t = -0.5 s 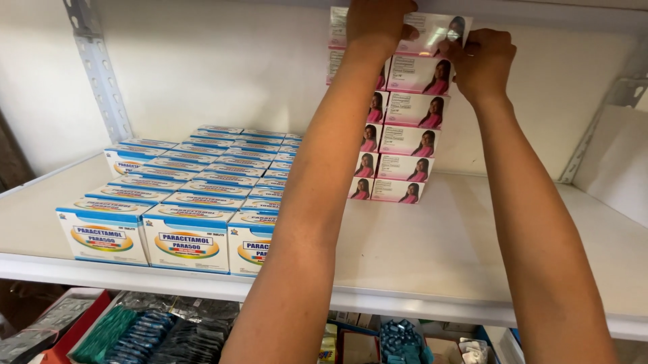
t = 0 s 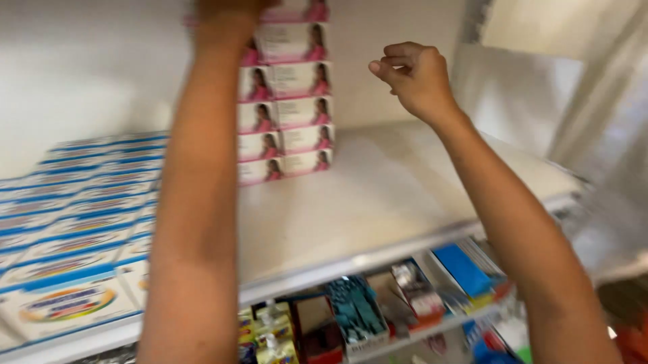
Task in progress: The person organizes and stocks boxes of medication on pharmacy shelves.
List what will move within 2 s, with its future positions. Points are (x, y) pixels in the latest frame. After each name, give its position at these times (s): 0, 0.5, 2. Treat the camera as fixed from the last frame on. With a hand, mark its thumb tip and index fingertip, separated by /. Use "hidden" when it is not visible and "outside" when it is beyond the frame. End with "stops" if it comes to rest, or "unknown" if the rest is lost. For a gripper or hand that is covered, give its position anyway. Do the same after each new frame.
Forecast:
right hand: (374, 62)/(390, 50) outside outside

